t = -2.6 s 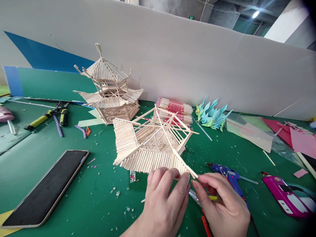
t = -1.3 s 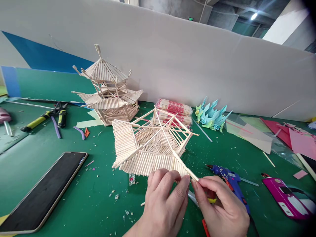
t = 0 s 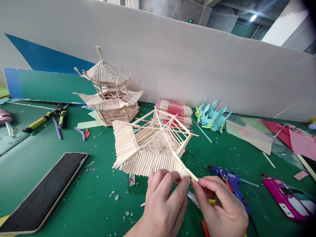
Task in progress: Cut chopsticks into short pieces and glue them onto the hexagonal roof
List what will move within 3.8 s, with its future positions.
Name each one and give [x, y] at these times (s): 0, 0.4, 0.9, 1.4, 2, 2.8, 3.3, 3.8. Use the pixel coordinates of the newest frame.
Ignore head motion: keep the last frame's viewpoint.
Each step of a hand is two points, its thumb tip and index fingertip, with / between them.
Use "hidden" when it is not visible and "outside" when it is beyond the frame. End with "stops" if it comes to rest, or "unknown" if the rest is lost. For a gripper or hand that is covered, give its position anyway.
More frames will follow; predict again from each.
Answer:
left hand: [182, 190]/[191, 179] [183, 190]/[190, 178] [163, 205]/[172, 196] [180, 199]/[188, 184] [182, 194]/[191, 180] [183, 193]/[191, 180] [183, 194]/[191, 180] [168, 207]/[177, 194]
right hand: [196, 183]/[198, 186] [196, 188]/[198, 186] [206, 199]/[205, 196] [196, 188]/[197, 186] [197, 185]/[196, 185] [196, 184]/[196, 184] [196, 184]/[196, 184] [201, 203]/[200, 198]

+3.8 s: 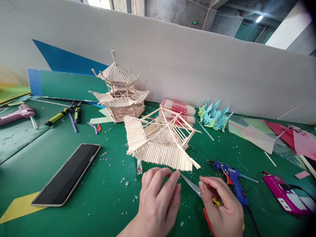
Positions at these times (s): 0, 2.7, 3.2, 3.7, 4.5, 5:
short chopstick piece: hidden hidden [141, 188] [146, 188] [154, 188] [154, 188]
right hand: [202, 186]/[201, 182] [206, 206]/[204, 194] unknown

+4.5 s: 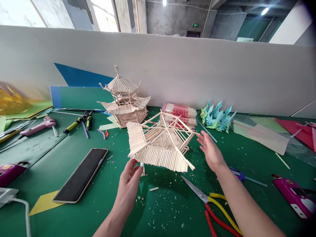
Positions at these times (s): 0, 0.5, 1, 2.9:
hexagonal chopstick roof model: [161, 142] [161, 142] [160, 142] [166, 148]
left hand: [143, 164]/[141, 154] [146, 159]/[145, 148] [146, 158]/[145, 150] unknown
right hand: [207, 134]/[201, 130] [201, 132]/[192, 130] [198, 132]/[189, 132] [199, 176]/[195, 162]

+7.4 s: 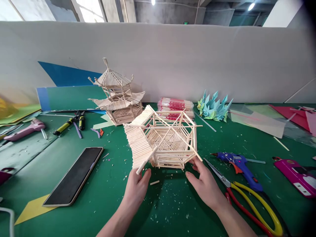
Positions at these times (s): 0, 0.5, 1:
right hand: [187, 171]/[185, 154] [185, 180]/[183, 164] [189, 187]/[190, 166]

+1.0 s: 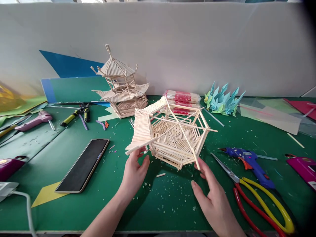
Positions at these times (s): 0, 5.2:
short chopstick piece: [161, 174] [173, 179]
left hand: [149, 156]/[148, 147] [170, 180]/[172, 189]
right hand: [197, 181]/[197, 161] [234, 185]/[235, 178]

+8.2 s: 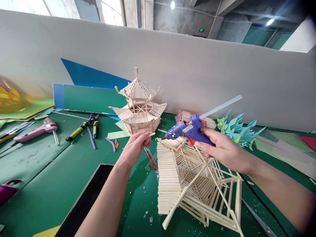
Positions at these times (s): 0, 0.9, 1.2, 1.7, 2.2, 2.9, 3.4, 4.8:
left hand: [151, 132]/[147, 143] [149, 130]/[148, 141] [151, 131]/[152, 140] [152, 133]/[152, 135] [150, 131]/[149, 135] [135, 160]/[133, 163] [125, 166]/[127, 170] [151, 131]/[150, 134]
right hand: [196, 143]/[190, 138] [190, 141]/[185, 137] [190, 142]/[185, 138] [191, 142]/[184, 133] [190, 142]/[183, 130] [197, 143]/[188, 130] [197, 144]/[189, 134] [191, 143]/[185, 138]

